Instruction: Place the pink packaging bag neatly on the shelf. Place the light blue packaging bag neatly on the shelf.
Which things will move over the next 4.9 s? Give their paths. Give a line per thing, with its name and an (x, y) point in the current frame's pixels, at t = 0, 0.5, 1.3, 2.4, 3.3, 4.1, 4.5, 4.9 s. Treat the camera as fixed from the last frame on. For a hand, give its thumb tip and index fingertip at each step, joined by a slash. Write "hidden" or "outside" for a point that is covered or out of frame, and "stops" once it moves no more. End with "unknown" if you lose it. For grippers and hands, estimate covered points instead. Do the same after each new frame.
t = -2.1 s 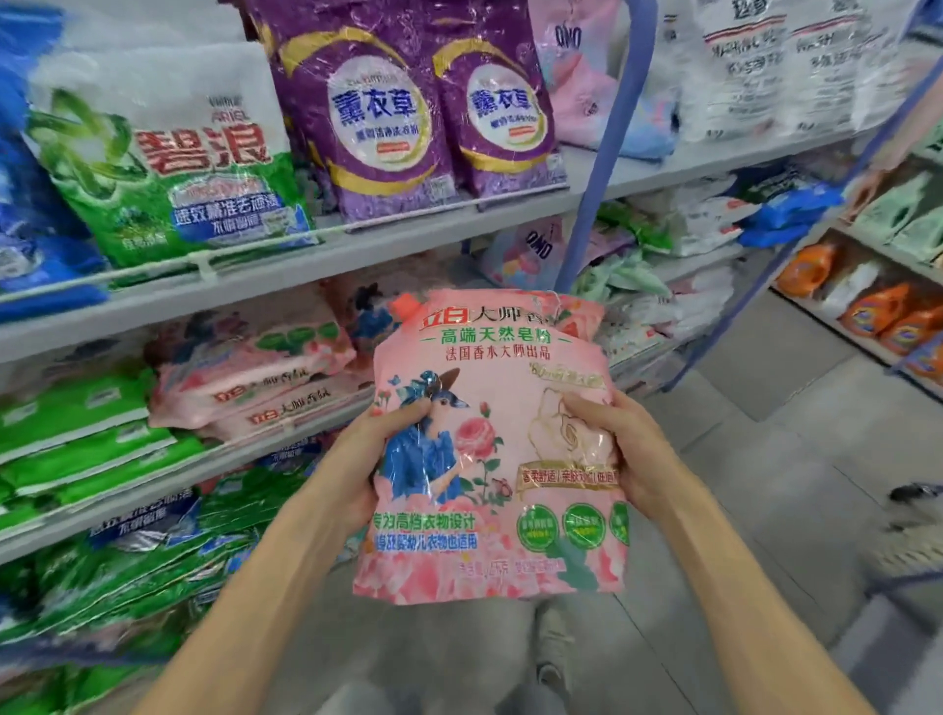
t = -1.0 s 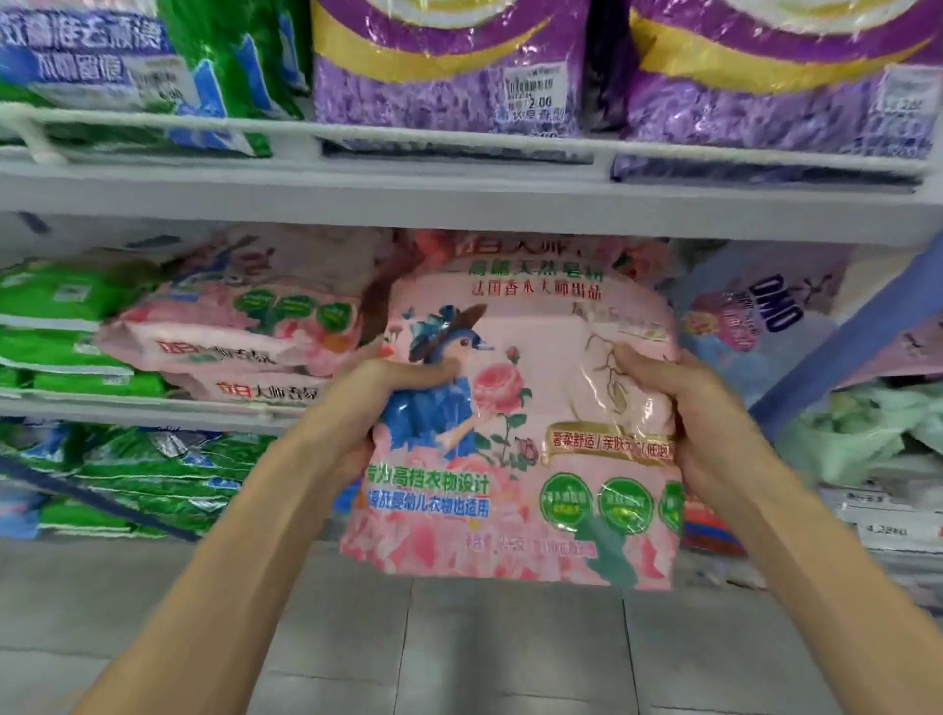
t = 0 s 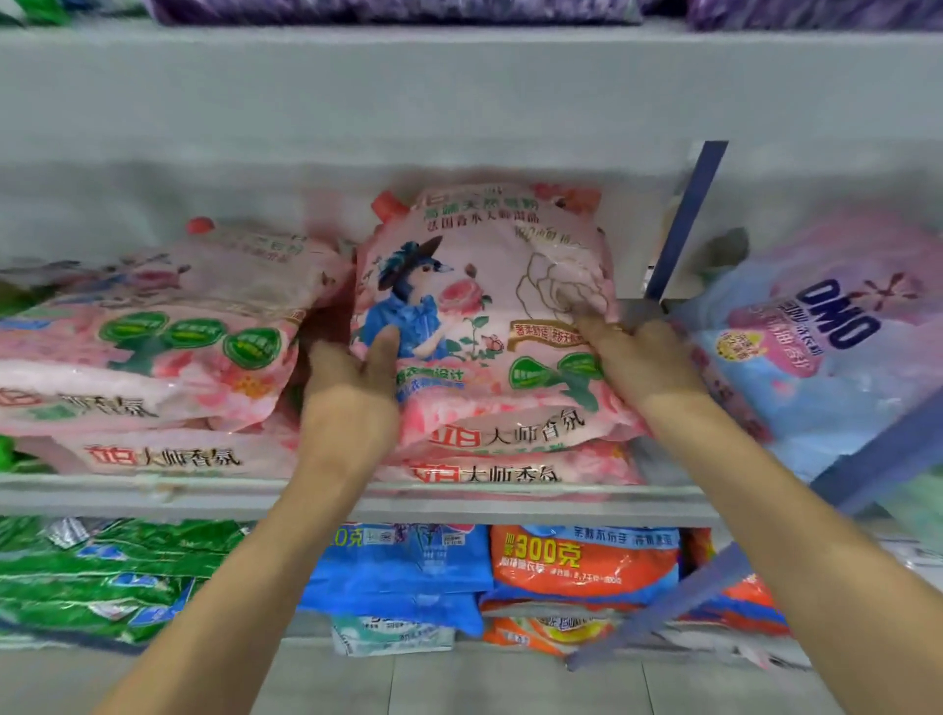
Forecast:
pink rose-print soap powder pouch: (486, 317) (486, 326) (520, 374) stops
light blue and pink OMO bag: (818, 339) (818, 339) (818, 339) (818, 339) (927, 363) outside outside outside
left hand: (383, 324)/(361, 364) (381, 371)/(355, 361) (448, 570)/(403, 442) outside outside outside outside unknown
right hand: (579, 299)/(598, 357) (602, 374)/(610, 401) (785, 549)/(785, 434) outside outside outside outside unknown

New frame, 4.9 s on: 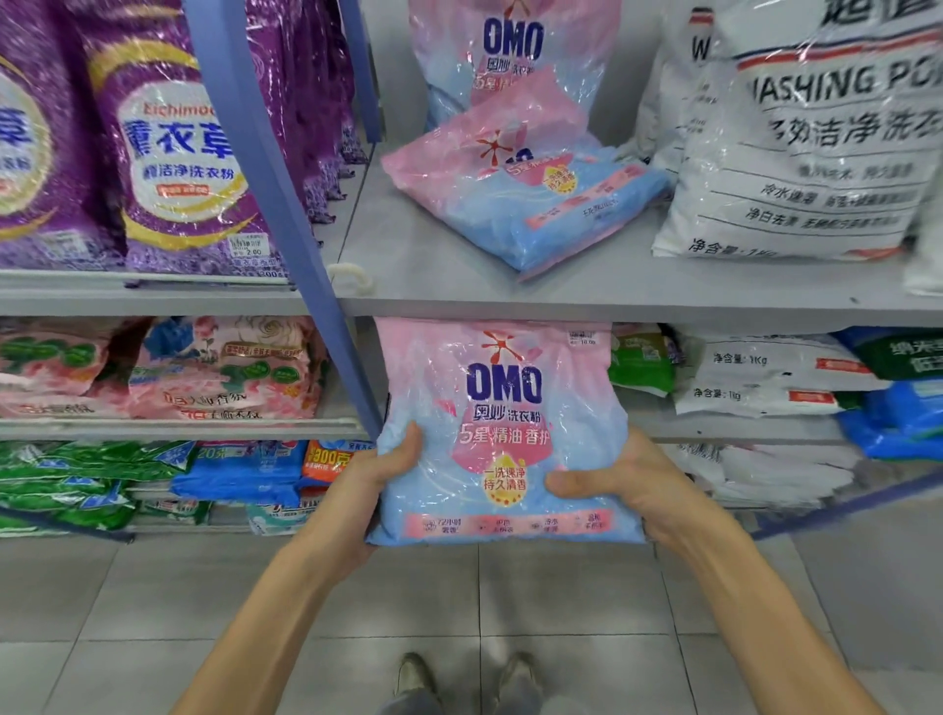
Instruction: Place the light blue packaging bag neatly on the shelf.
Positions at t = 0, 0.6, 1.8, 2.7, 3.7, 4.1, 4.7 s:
light blue and pink OMO bag: (504, 432) (571, 367) (483, 185) (462, 185) (463, 149) (483, 80) (523, 69)
light blue and pink OMO bag: (526, 180) (526, 180) (526, 180) (607, 188) (662, 129) (741, 117) (745, 143)
left hand: (434, 419)/(454, 442) (508, 361)/(540, 370) (413, 122)/(417, 117) (377, 156)/(374, 168) (371, 146)/(378, 154) (400, 58)/(406, 60) (469, 57)/(458, 61)
right hand: (541, 500)/(536, 426) (644, 395)/(631, 347) (525, 216)/(535, 194) (587, 113)/(592, 144) (653, 137)/(674, 100) (724, 168)/(784, 103) (732, 195)/(829, 125)

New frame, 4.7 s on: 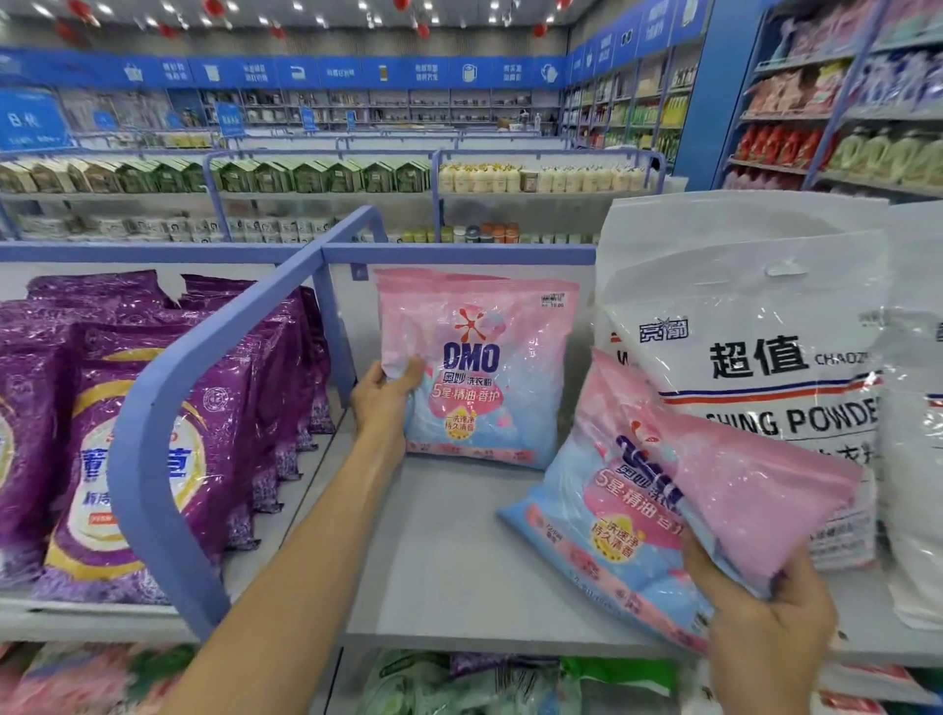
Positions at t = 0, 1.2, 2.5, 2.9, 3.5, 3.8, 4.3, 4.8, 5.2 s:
light blue and pink OMO bag: (471, 372) (471, 289) (471, 289) (471, 289) (471, 289) (471, 289) (471, 289) hidden hidden
light blue and pink OMO bag: (663, 501) (658, 489) (464, 385) (467, 401) (472, 393) (465, 377) stops
left hand: (424, 361)/(416, 362) (595, 445)/(579, 467) (378, 356)/(379, 407) (404, 410)/(383, 404) (425, 478)/(400, 448) (406, 512)/(387, 488) outside outside (470, 679)/(437, 669)
right hand: (668, 535)/(737, 502) (689, 502)/(707, 460) (524, 359)/(525, 392) (522, 419)/(541, 413) (505, 484)/(540, 454) (528, 522)/(536, 481) outside outside outside/(564, 677)

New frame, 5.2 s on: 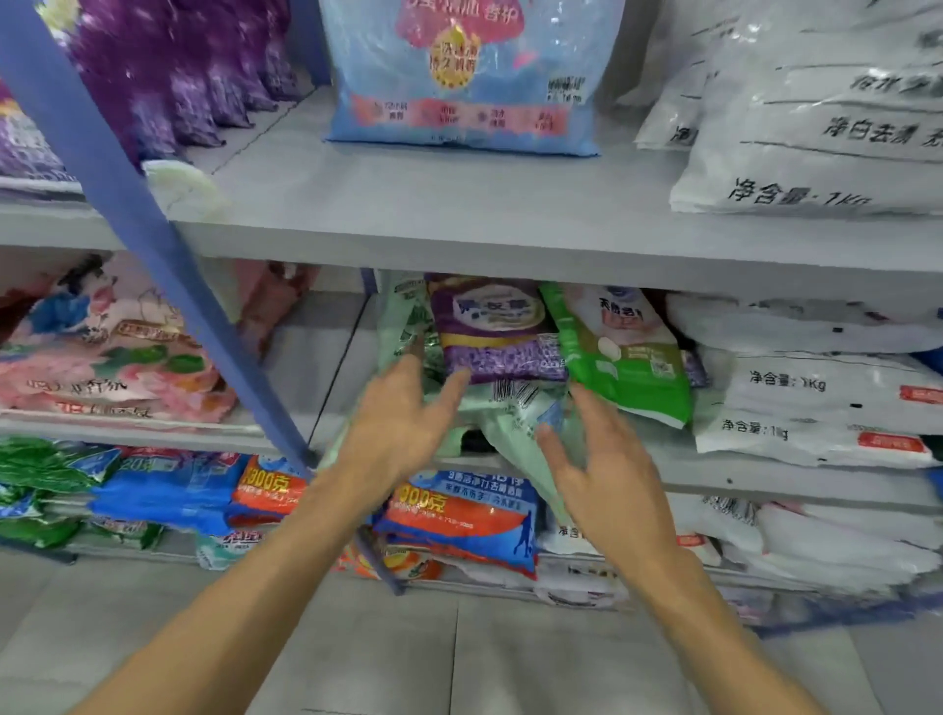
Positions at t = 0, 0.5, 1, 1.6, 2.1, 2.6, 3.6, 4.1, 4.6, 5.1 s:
purple lavender detergent bag: (497, 324) (494, 334) (453, 401) (471, 466) (79, 379) outside outside outside (32, 85) (12, 113)
left hand: (463, 362)/(429, 368) (498, 328)/(466, 327) (446, 449)/(415, 385) (446, 527)/(410, 410) outside/(108, 430) outside outside outside outside outside
right hand: (544, 422)/(569, 379) (537, 394)/(554, 364) (506, 413)/(513, 394) (530, 603)/(514, 476) (60, 621)/(134, 449) outside outside outside outside outside

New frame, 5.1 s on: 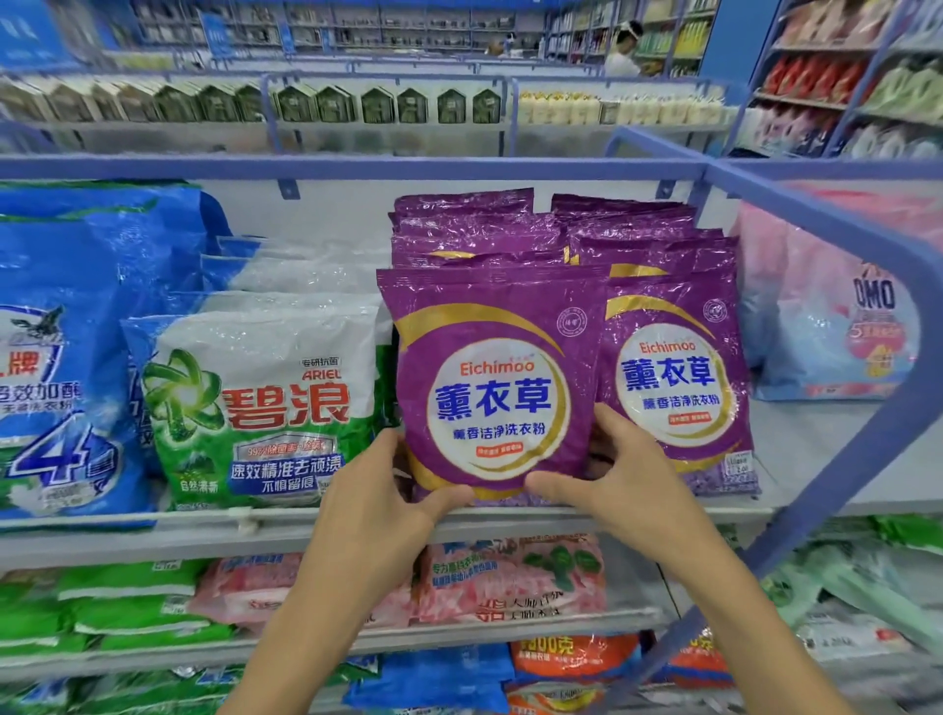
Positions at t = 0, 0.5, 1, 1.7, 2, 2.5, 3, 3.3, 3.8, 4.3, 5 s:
purple lavender detergent bag: (494, 386) (494, 382) (495, 386) (516, 389) stops
white and green soap powder bag: (914, 531) (914, 531) (914, 531) (914, 531) (914, 531) (914, 531) (914, 531) (914, 531) (914, 531) (919, 528) outside
left hand: (476, 483)/(436, 456) (463, 445)/(434, 456) (438, 491)/(416, 456) outside outside outside outside outside (941, 526)/(899, 513) (913, 541)/(913, 532) outside
right hand: (525, 483)/(544, 421) (536, 452)/(552, 440) (570, 477)/(578, 443) outside outside outside outside outside (938, 532)/(926, 518) (936, 548)/(904, 534) outside

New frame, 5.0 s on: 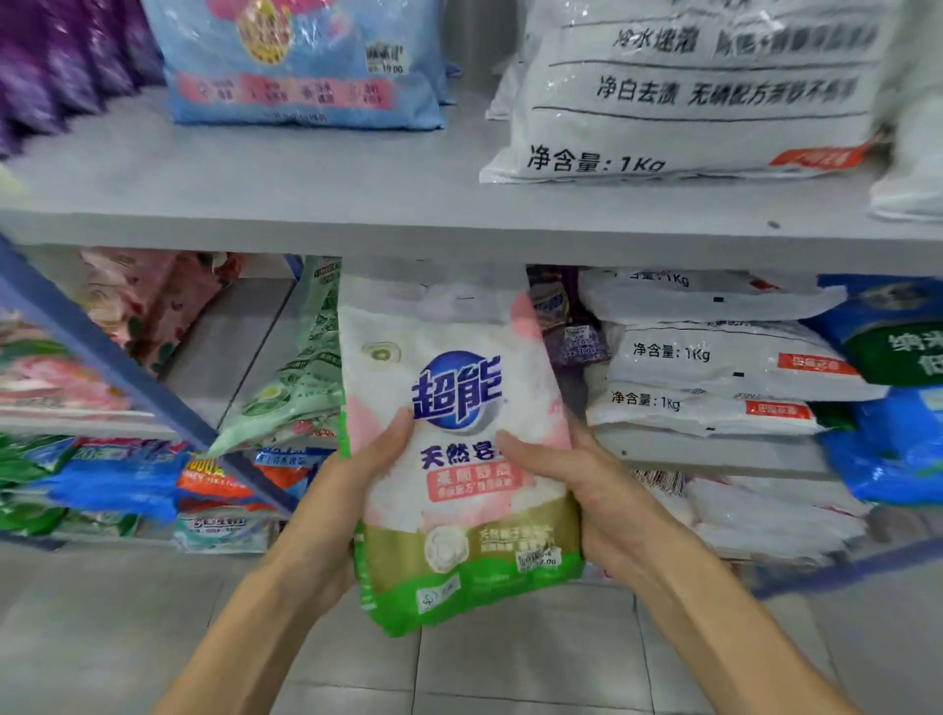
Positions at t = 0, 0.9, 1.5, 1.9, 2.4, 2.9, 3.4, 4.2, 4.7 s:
white and green soap powder bag: (457, 442) outside outside outside outside outside outside outside outside
left hand: (415, 426)/(450, 426) outside unknown
right hand: (487, 461)/(495, 400) outside outside outside outside outside outside outside outside

